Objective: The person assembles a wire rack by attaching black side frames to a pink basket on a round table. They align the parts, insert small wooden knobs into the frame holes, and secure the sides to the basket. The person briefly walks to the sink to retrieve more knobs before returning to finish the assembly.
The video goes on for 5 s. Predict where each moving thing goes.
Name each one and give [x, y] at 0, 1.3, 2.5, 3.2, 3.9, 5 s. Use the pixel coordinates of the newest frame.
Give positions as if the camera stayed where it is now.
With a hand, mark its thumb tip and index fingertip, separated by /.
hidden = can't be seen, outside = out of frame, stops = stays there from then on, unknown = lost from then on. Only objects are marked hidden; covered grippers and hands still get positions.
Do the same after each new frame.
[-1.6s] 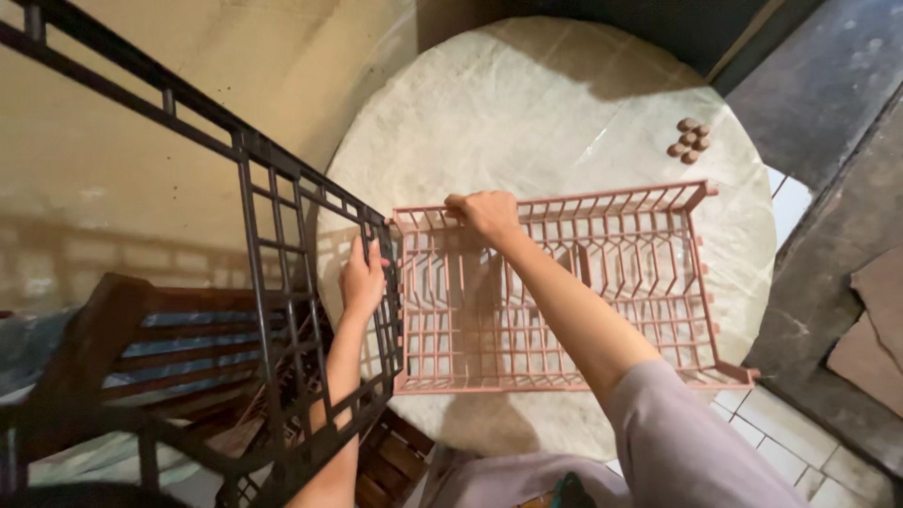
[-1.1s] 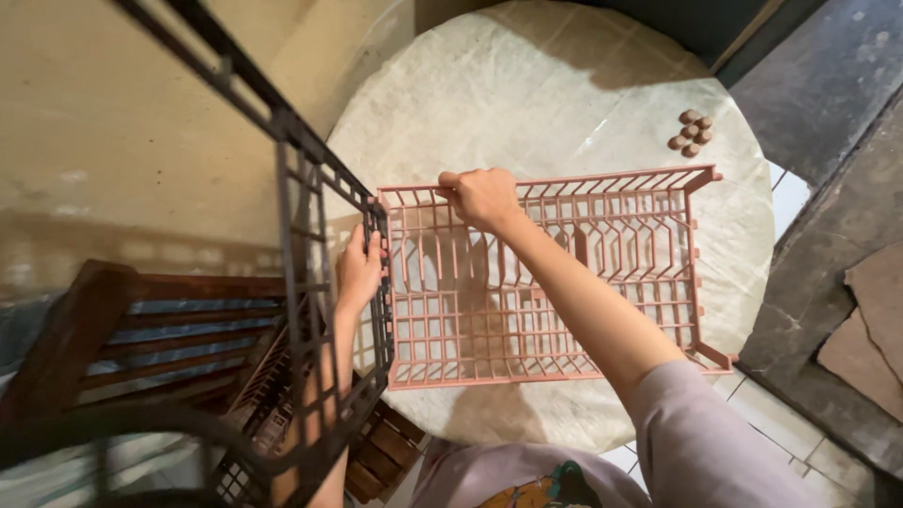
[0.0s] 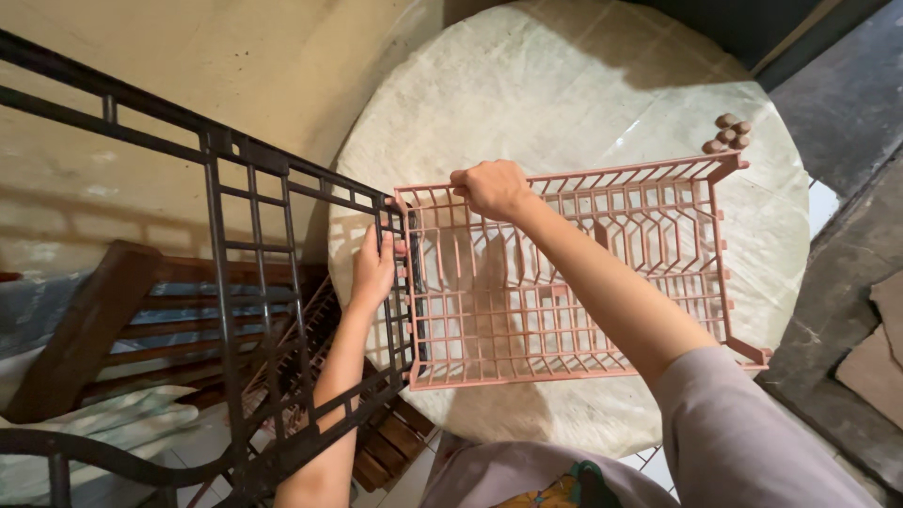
pink wire basket: [570, 277] [578, 283] [569, 283] [567, 310] [520, 207] [554, 207]
black plastic side frame: [261, 296] [267, 314] [312, 240] [296, 302] [320, 312] [486, 336]
left hand: [390, 234]/[392, 225] [391, 238]/[392, 230] [378, 302]/[393, 288] [329, 230]/[345, 223] [312, 264]/[326, 267] [494, 367]/[475, 336]
right hand: [459, 190]/[459, 189] [460, 197]/[465, 196] [458, 405]/[466, 364] [574, 390]/[625, 383] [613, 232]/[639, 194] [602, 368]/[602, 352]

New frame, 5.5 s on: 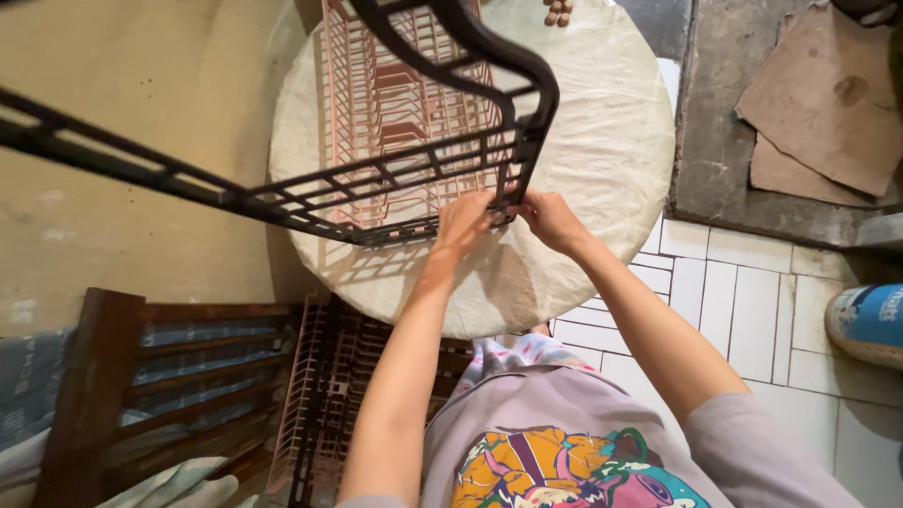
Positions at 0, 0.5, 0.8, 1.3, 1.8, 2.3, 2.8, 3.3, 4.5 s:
pink wire basket: [406, 120] [411, 118] [412, 147] stops
black plastic side frame: [388, 172] [391, 151] [408, 148] [408, 148] [403, 120] [401, 119] [398, 127] [420, 156] [440, 154]
left hand: [497, 216]/[499, 200] [503, 204]/[497, 196] [399, 253]/[395, 248] [353, 233]/[347, 218] [350, 230]/[353, 220] [348, 231]/[353, 221] [341, 226]/[359, 223] [349, 224]/[356, 216] [402, 243]/[408, 242]
right hand: [514, 206]/[507, 192] [513, 206]/[509, 194] [519, 201]/[529, 178] [404, 226]/[408, 204] [354, 228]/[361, 220] [348, 237]/[368, 222] [339, 226]/[356, 219] [340, 225]/[354, 214] [475, 218]/[471, 223]

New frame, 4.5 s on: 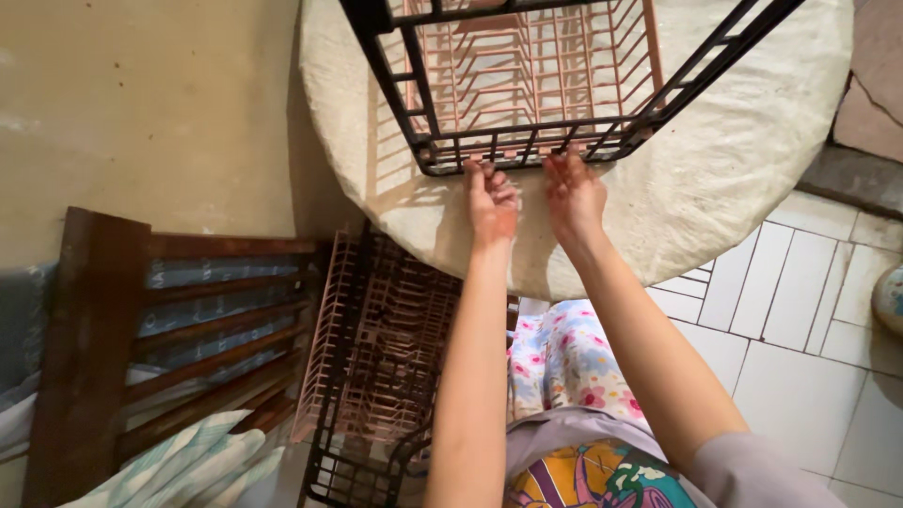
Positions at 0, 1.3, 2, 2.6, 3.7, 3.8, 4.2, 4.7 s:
black plastic side frame: [395, 360] [395, 360] [416, 337] [399, 409] outside outside outside hidden
left hand: [469, 168]/[476, 168] [417, 374]/[423, 369] [465, 361]/[468, 358] [428, 448]/[428, 431] outside outside outside outside
right hand: [575, 155]/[565, 159] [433, 305]/[431, 292] [415, 273]/[389, 244] [405, 326]/[384, 300] outside outside outside unknown

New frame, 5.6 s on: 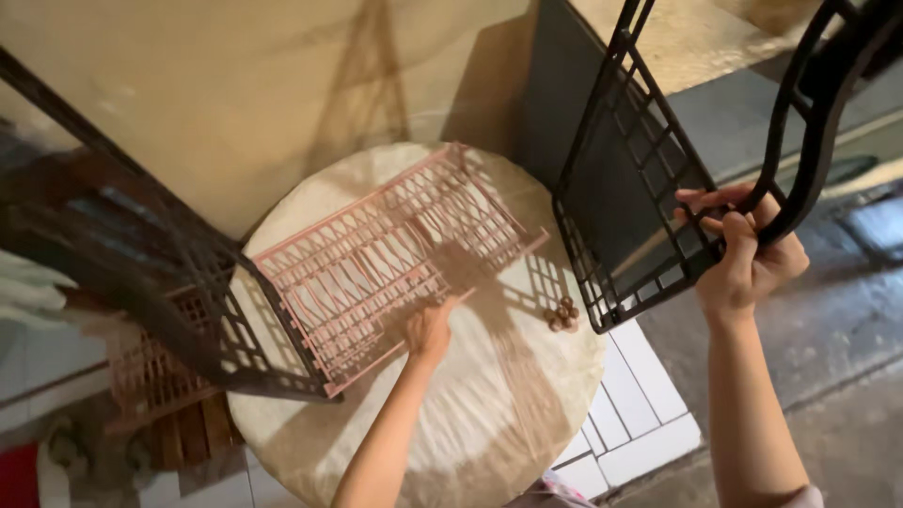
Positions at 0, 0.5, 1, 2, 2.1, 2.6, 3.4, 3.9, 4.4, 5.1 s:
pink wire basket: [395, 265] [404, 291] [397, 298] [397, 298] [399, 297] [403, 299] [395, 297] [388, 294] [391, 304] [393, 294]
black plastic side frame: [176, 289] [125, 342] [124, 334] [124, 331] [129, 330] [140, 318] [132, 327] [129, 325] [146, 321] [135, 324]
black plastic side frame: [663, 162] [600, 152] [597, 160] [619, 170] [617, 170] [625, 172] [563, 203] [612, 196] [626, 183] [616, 190]
left hand: [438, 319]/[453, 302] [411, 384]/[431, 361] [409, 382]/[429, 367] [412, 380]/[431, 364] [414, 378]/[433, 362] [417, 379]/[441, 361] [441, 364]/[442, 357] [523, 328]/[545, 297] [519, 344]/[546, 316] [526, 329]/[545, 301]
right hand: [741, 210]/[712, 202] [684, 202]/[667, 187] [686, 211]/[667, 192] [701, 223]/[681, 200] [703, 225]/[683, 201] [709, 227]/[697, 212] [618, 248]/[610, 229] [665, 226]/[662, 204] [681, 216]/[685, 193] [672, 234]/[672, 214]

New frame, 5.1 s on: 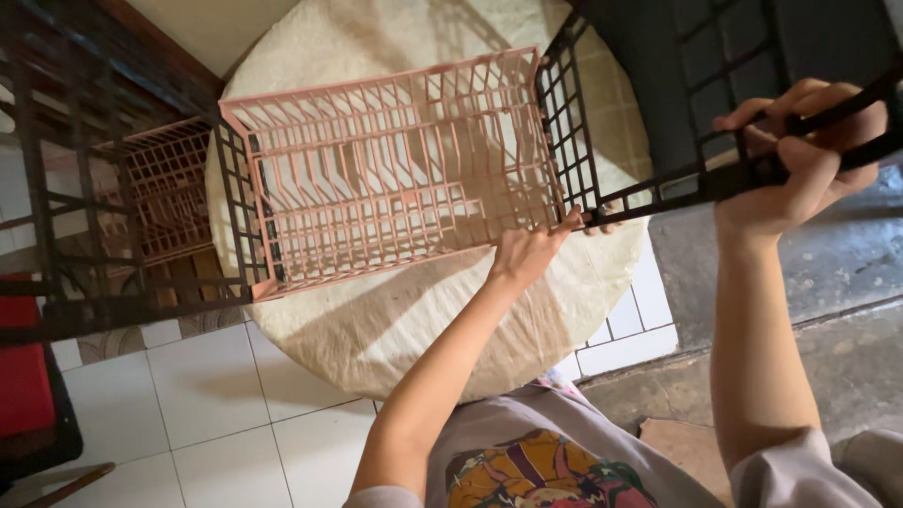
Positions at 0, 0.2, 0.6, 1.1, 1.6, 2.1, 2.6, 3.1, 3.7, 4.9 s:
pink wire basket: [399, 176] [404, 174] [402, 178] [407, 187] [407, 204] [413, 201] [414, 192] [398, 175] [392, 170] [389, 117]
black plastic side frame: [78, 183] [64, 185] [62, 192] [122, 201] [121, 199] [125, 197] [120, 200] [120, 200] [92, 151] outside
black plastic side frame: [734, 71] [708, 68] [710, 50] [689, 19] [737, 85] [733, 81] [721, 79] [739, 79] [734, 70] [739, 163]
left hand: [546, 233]/[574, 205] [551, 237]/[570, 220] [575, 226]/[547, 229] [513, 76]/[505, 40] [538, 61]/[538, 66] [535, 58]/[538, 63] [544, 57]/[534, 48] [354, 281]/[310, 290] [223, 254]/[228, 238] [204, 95]/[225, 111]
right hand: [794, 145]/[807, 116] [754, 150]/[769, 117] [757, 159]/[773, 123] [749, 166]/[772, 132] [700, 63]/[703, 42] [567, 109]/[563, 98] [562, 105]/[562, 87] [569, 110]/[565, 97] [560, 111]/[561, 92] [577, 142]/[578, 126]

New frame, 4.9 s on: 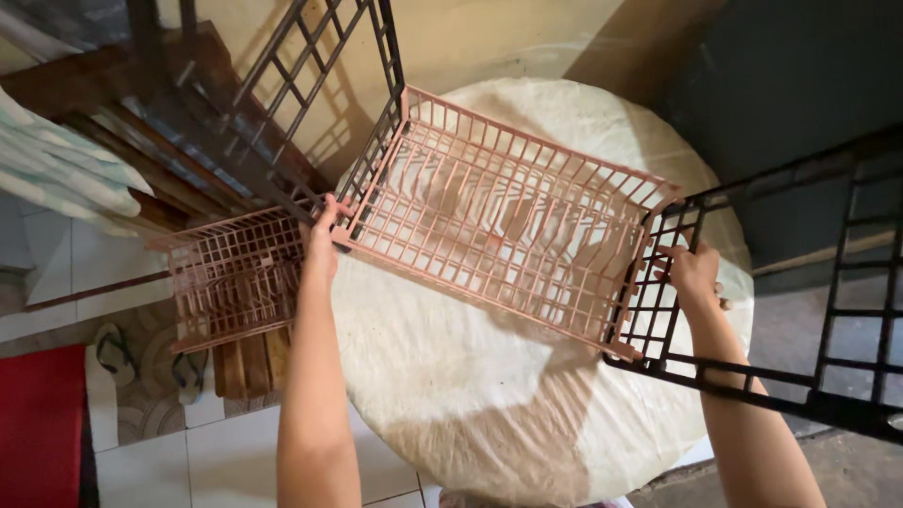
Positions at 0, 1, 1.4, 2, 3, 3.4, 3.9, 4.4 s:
black plastic side frame: [289, 92] [290, 82] [344, 72] [368, 108] stops
black plastic side frame: [868, 282] [857, 258] [846, 260] [887, 278] [891, 282] [900, 287] outside outside
left hand: [327, 197]/[341, 210] [428, 282]/[376, 265] [588, 359]/[601, 328] [595, 340]/[616, 343] [601, 345]/[609, 346] [602, 344]/[611, 349] [610, 345]/[619, 347] [614, 344]/[624, 345]

